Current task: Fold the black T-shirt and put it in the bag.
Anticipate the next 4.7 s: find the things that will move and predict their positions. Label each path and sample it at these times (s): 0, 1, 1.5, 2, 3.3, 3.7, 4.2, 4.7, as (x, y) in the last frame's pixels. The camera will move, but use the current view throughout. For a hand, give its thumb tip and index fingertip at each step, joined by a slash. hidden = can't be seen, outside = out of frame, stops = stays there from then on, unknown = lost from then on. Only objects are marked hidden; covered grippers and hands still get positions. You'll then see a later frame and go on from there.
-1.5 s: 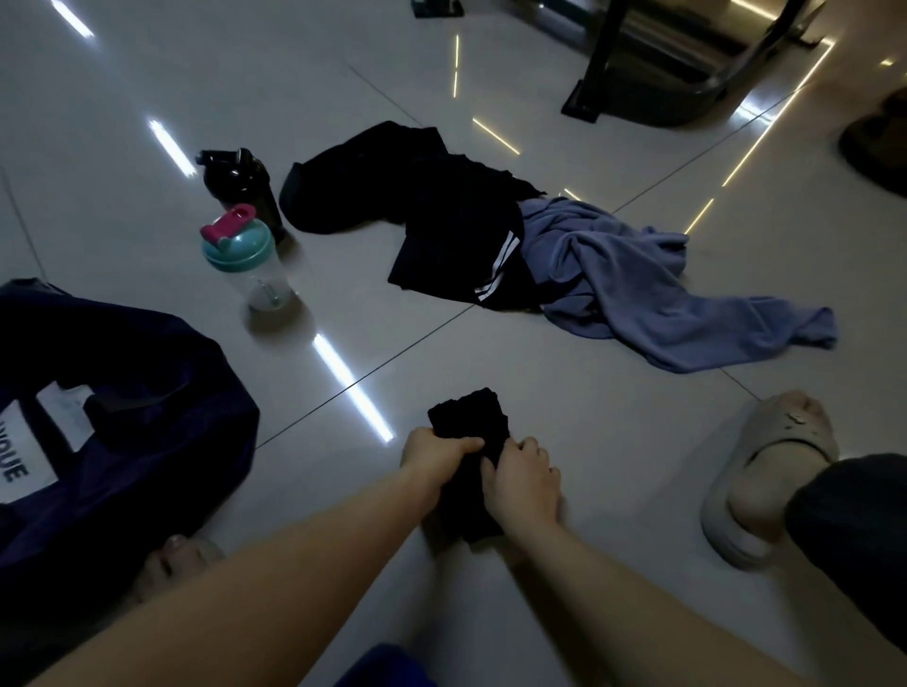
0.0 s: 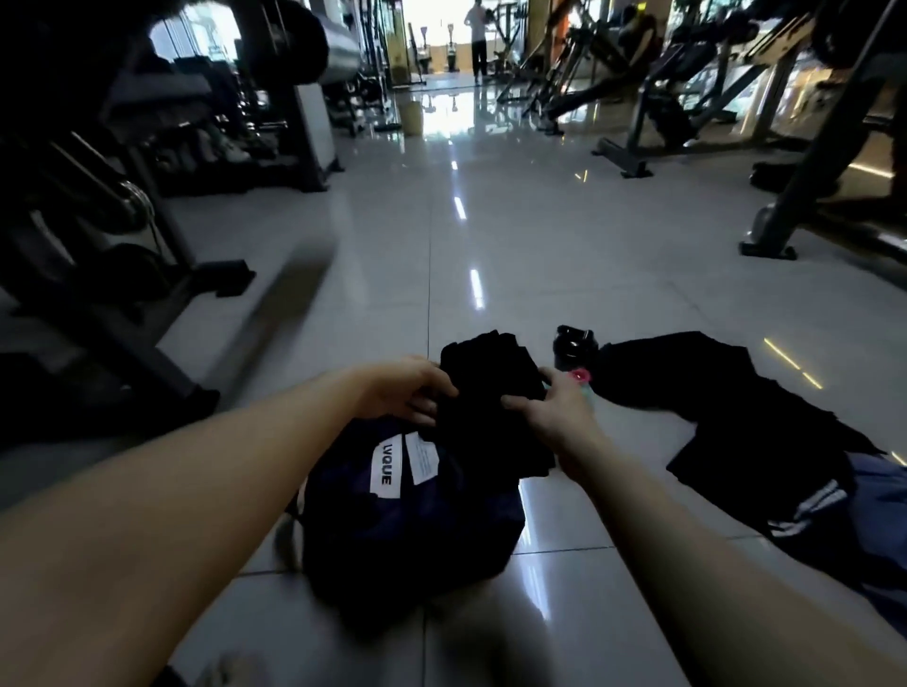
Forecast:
folded black T-shirt: (490, 401) (408, 416) (384, 418) (349, 434) (350, 436) (347, 449) (344, 453) (353, 440)
navy duffel bag: (404, 510) (403, 487) (402, 481) (403, 474) (405, 469) (402, 471) (407, 473) (396, 459)
left hand: (450, 396)/(454, 393) (308, 441)/(305, 459) (315, 418)/(309, 448) (308, 432)/(308, 453) (333, 447)/(317, 422) (337, 446)/(318, 415) (326, 456)/(313, 411) (352, 425)/(333, 396)
right hand: (502, 407)/(514, 381) (434, 414)/(429, 397) (410, 413)/(398, 394) (367, 435)/(358, 419) (367, 432)/(367, 423) (356, 460)/(349, 428) (366, 473)/(338, 447) (352, 467)/(342, 447)

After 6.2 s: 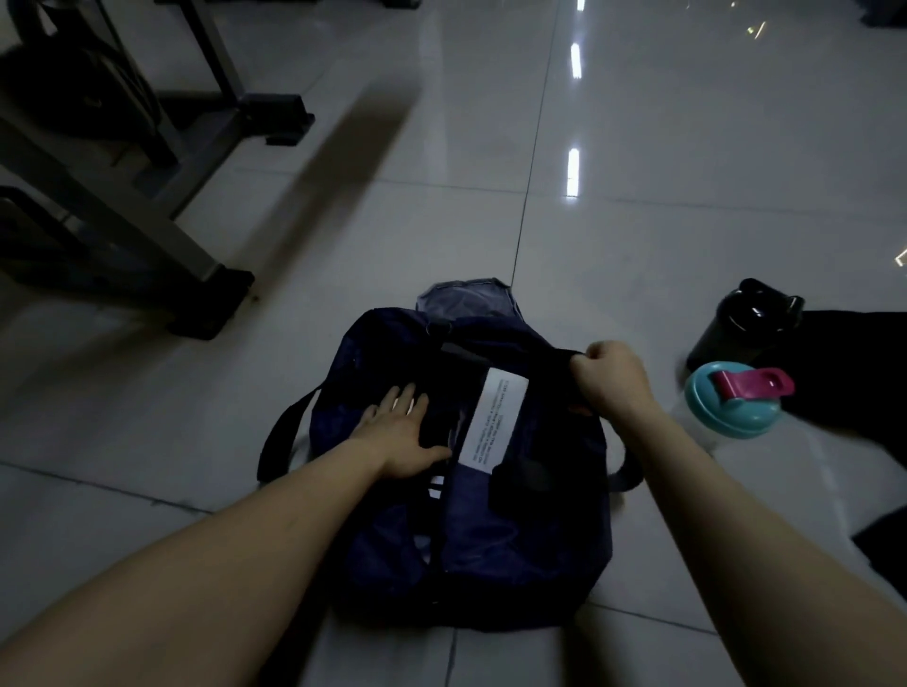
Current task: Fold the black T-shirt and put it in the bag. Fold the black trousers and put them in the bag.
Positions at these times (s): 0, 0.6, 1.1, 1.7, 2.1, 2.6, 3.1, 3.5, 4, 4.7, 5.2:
navy duffel bag: (465, 467) (448, 461) (441, 450) (523, 636) hidden hidden hidden hidden hidden hidden hidden
black trousers with white stripes: (886, 545) (886, 545) (886, 545) (886, 545) (886, 545) (886, 545) outside outside outside outside outside
left hand: (449, 445)/(425, 388) (426, 499)/(430, 405) (420, 501)/(423, 396) (548, 452)/(534, 414) outside outside outside outside unknown
right hand: (578, 369)/(577, 379) (457, 505)/(499, 475) (562, 479)/(564, 474) (683, 517)/(700, 543) outside outside outside outside unknown

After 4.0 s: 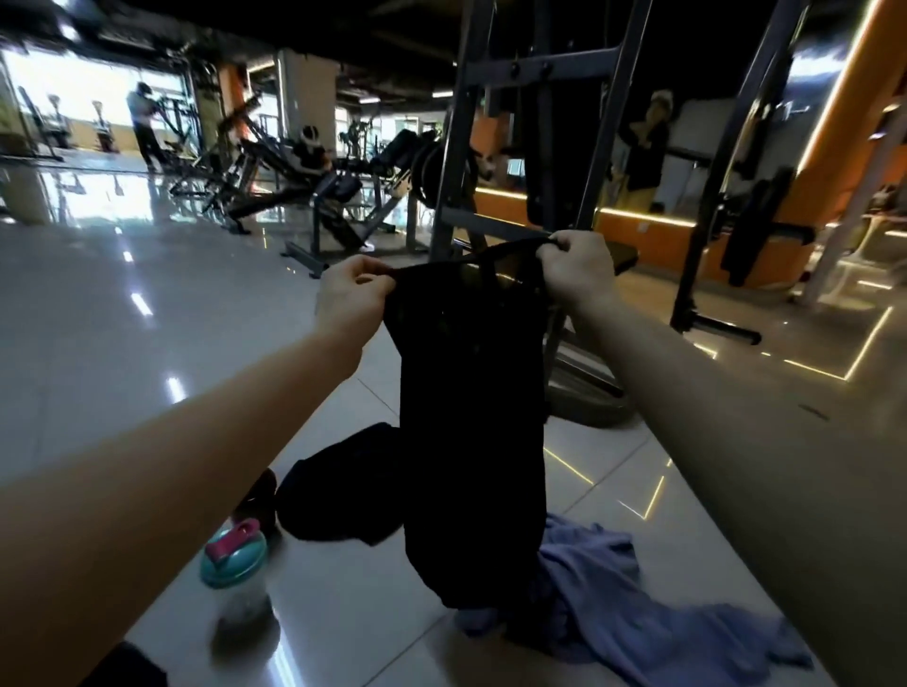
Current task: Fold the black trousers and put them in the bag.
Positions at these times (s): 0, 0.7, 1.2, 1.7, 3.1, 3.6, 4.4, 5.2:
black trousers with white stripes: (472, 425) (455, 448) (458, 416) (390, 526) (411, 480) (436, 467) (440, 457) (429, 464)
left hand: (386, 283)/(396, 275) (415, 432)/(424, 437) (438, 390)/(446, 392) (408, 349)/(413, 363) (347, 361)/(354, 360) (330, 349)/(331, 349) (346, 374)/(358, 357) (312, 372)/(319, 374)
right hand: (543, 248)/(529, 261) (497, 284)/(484, 271) (496, 296)/(485, 291) (421, 494)/(422, 486) (500, 362)/(484, 354) (533, 368)/(533, 368) (530, 348)/(532, 351) (541, 366)/(538, 365)

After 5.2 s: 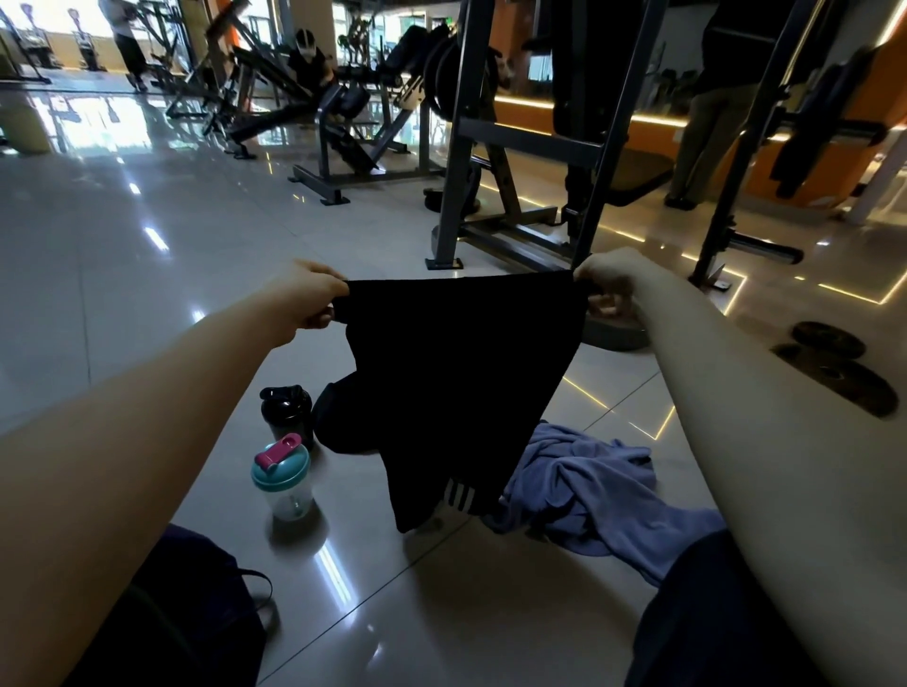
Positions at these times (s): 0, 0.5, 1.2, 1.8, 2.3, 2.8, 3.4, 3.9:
black trousers with white stripes: (456, 385) (453, 391) (468, 398) (465, 373) (455, 392) (435, 407) (434, 335) (432, 581)
left hand: (342, 293)/(349, 295) (328, 293)/(347, 295) (364, 311)/(369, 299) (356, 256)/(344, 285) (345, 256)/(355, 274) (366, 303)/(366, 303) (357, 284)/(364, 271) (325, 607)/(341, 606)
right hand: (575, 284)/(572, 283) (573, 289)/(569, 303) (558, 286)/(541, 285) (564, 247)/(552, 276) (531, 263)/(514, 276) (541, 316)/(541, 319) (539, 298)/(524, 295) (559, 594)/(554, 608)

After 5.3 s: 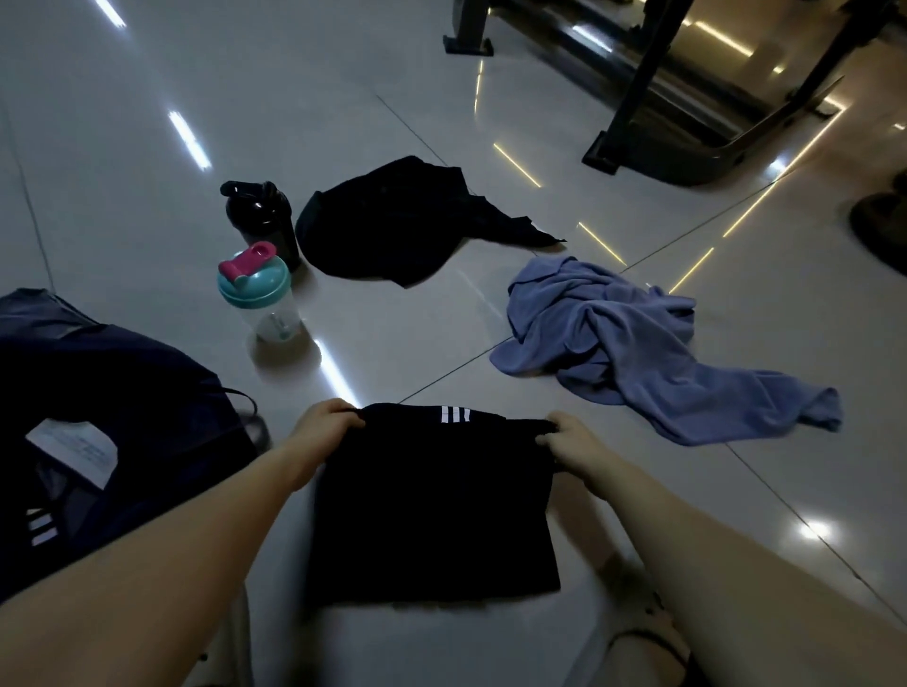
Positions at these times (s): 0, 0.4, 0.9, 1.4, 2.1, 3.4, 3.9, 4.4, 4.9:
black trousers with white stripes: (437, 504) (437, 494) (443, 494) (437, 489) (445, 475) (454, 476) (458, 489) (458, 471) (460, 470)
left hand: (357, 426)/(364, 424) (357, 398)/(347, 405) (422, 465)/(424, 417) (421, 449)/(412, 401) (396, 447)/(371, 443) (420, 533)/(422, 512) (431, 481)/(425, 481) (424, 442)/(420, 435) (404, 397)/(390, 389)
right hand: (547, 445)/(547, 439) (526, 416)/(534, 428) (488, 430)/(504, 406) (459, 473)/(463, 431) (439, 546)/(448, 493) (491, 532)/(480, 521) (512, 499)/(518, 494) (510, 426)/(527, 464) (525, 444)/(525, 458)

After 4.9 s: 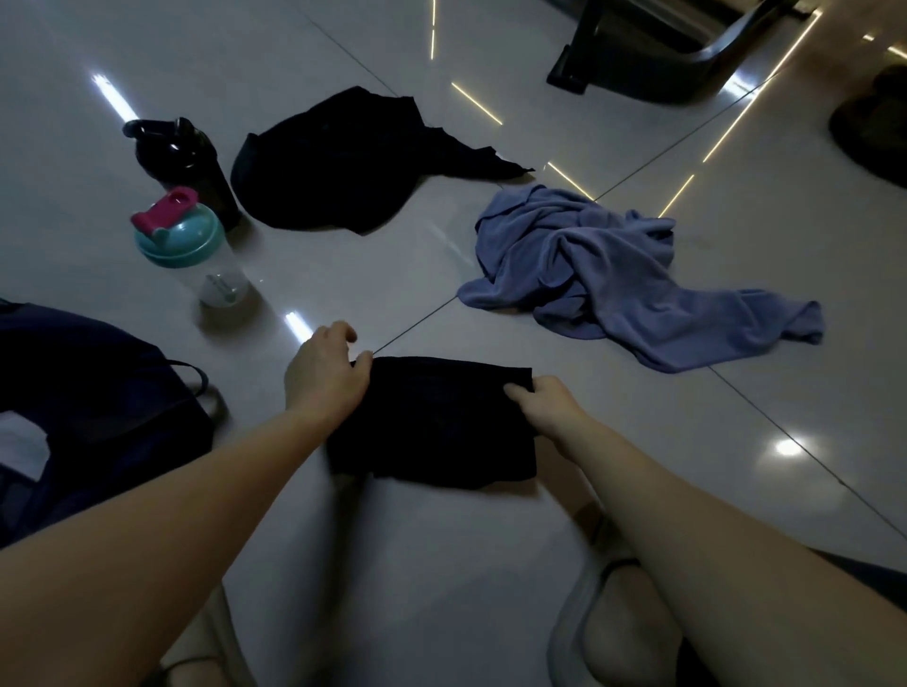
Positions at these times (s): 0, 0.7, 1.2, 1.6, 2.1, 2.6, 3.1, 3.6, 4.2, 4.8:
black trousers with white stripes: (437, 422) (442, 418) (432, 414) (431, 422) (413, 430) (407, 424) (397, 457) (391, 442) (410, 422) (411, 421)
left hand: (368, 351)/(353, 344) (443, 408)/(433, 367) (443, 402)/(416, 356) (411, 421)/(384, 374) (410, 446)/(372, 448) (418, 535)/(418, 442) (396, 465)/(399, 452) (357, 420)/(346, 447) (418, 415)/(410, 390) (411, 406)/(397, 390)
right hand: (504, 389)/(505, 403) (509, 375)/(530, 400) (470, 431)/(465, 391) (476, 433)/(475, 389) (472, 516)/(441, 462) (448, 485)/(439, 456) (442, 460)/(443, 447) (415, 397)/(429, 409) (429, 362)/(452, 390) (427, 391)/(459, 389)

